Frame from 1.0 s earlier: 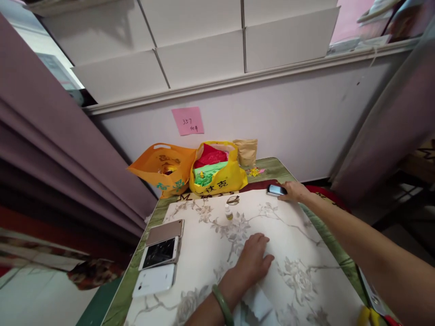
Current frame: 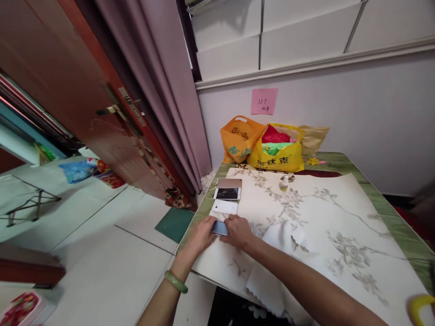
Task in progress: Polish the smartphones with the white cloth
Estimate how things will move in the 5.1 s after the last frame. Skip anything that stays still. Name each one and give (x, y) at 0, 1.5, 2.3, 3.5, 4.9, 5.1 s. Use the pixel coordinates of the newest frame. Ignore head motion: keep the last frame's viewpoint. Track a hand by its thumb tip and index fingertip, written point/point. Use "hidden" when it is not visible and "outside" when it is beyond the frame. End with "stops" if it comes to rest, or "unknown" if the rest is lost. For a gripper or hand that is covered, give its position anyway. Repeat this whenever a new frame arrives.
silver-blue smartphone: (220, 228) (218, 214) stops
white polishing cloth: (282, 263) (282, 263) (282, 263) (287, 274) (280, 276) (280, 276)
left hand: (214, 235)/(218, 225) (211, 223)/(208, 205) (306, 189)/(310, 210) (262, 227)/(266, 231) (268, 197)/(274, 200) (265, 198)/(272, 197)
right hand: (223, 238)/(227, 226) (233, 228)/(237, 212) (341, 187)/(320, 211) (334, 260)/(340, 275) (300, 220)/(296, 215) (294, 186)/(296, 182)

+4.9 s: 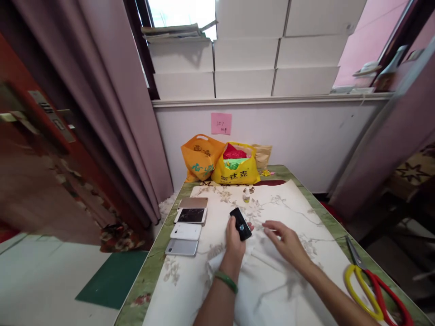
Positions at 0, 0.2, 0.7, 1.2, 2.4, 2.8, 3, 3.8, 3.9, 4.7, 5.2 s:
small spray bottle: (246, 197) (246, 197) (253, 197) (251, 226) (258, 226) (255, 227) (250, 231) (258, 228) (257, 227) (251, 231) (253, 231)
left hand: (235, 213)/(240, 215) (232, 215)/(238, 212) (232, 213)/(238, 210) (233, 215)/(241, 212) (241, 215)/(249, 215) (238, 216)/(245, 215) (235, 217)/(242, 214) (237, 216)/(245, 213) stops
right hand: (265, 229)/(261, 225) (255, 198)/(257, 194) (252, 194)/(254, 189) (251, 230)/(251, 214) (256, 227)/(256, 214) (254, 230)/(251, 217) (250, 235)/(245, 223) (256, 231)/(256, 215) (256, 231)/(255, 215) (250, 235)/(246, 222) (250, 234)/(247, 222)

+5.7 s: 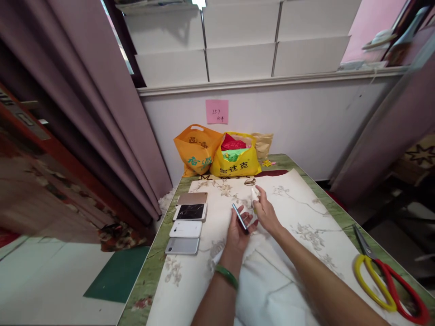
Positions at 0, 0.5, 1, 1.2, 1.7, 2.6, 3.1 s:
white polishing cloth: (266, 288) (266, 288) (266, 288) (266, 288) (289, 272) (273, 296) (274, 295)
small black phone: (240, 218) (243, 218) (242, 215) (244, 215) (259, 248) (253, 230) (255, 225)
small spray bottle: (255, 196) (244, 187) stops
left hand: (235, 209)/(243, 208) (243, 213)/(242, 206) (237, 210)/(243, 206) (239, 209)/(244, 205) (254, 237)/(262, 233) (243, 225)/(254, 222) (244, 226)/(256, 223)
right hand: (257, 201)/(256, 188) (241, 189)/(243, 185) (282, 201)/(285, 205) (301, 237)/(313, 239) (305, 220)/(305, 222) (265, 266)/(253, 246) (258, 283)/(250, 248)

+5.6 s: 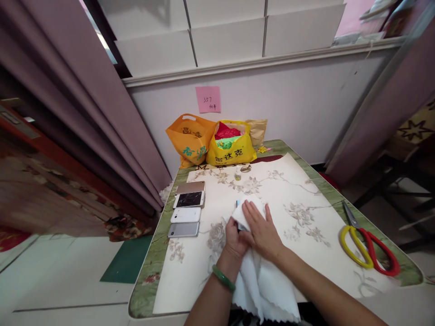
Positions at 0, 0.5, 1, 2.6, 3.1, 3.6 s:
white polishing cloth: (260, 267) (262, 264) (263, 266) (249, 243) (250, 258) (249, 256)
right hand: (240, 232)/(242, 207) (241, 219)/(243, 198) (245, 220)/(243, 202) (253, 211)/(245, 207) (237, 215)/(234, 198) (235, 226)/(229, 209)

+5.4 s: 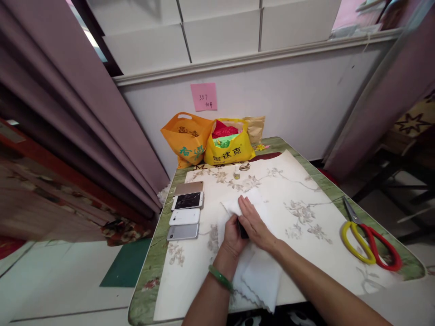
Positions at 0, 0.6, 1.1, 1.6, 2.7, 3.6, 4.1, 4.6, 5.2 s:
white polishing cloth: (253, 258) (251, 255) (254, 259) (257, 254) (263, 256) (261, 247) (261, 258) stops
small black phone: (243, 229) (238, 211) (246, 231) hidden (254, 226) (249, 200) (258, 214) (243, 196) (254, 217)
left hand: (240, 211)/(245, 203) (226, 212)/(243, 216) (239, 208)/(251, 207) unknown
right hand: (240, 217)/(239, 199) (235, 256)/(233, 225) (240, 208)/(235, 196) (251, 200)/(248, 203) (256, 203)/(252, 206) (258, 202)/(260, 215) (261, 200)/(257, 208) (255, 206)/(257, 216) (262, 201)/(261, 209)

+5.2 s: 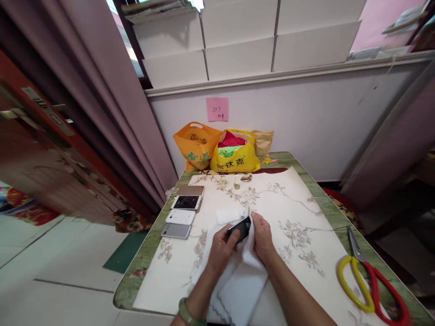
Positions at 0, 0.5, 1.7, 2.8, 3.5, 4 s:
small black phone: (240, 229) (236, 233) (240, 223) (232, 234) (239, 225) (233, 211)
left hand: (238, 231)/(238, 236) (238, 222)/(234, 232) (241, 216)/(234, 227) (233, 230)/(232, 240) (243, 217)/(237, 220) (234, 205)/(230, 208)
right hand: (252, 214)/(251, 223) (247, 217)/(248, 227) (247, 218)/(248, 227) (246, 218)/(248, 228) (250, 216)/(247, 225) (241, 221)/(245, 233)

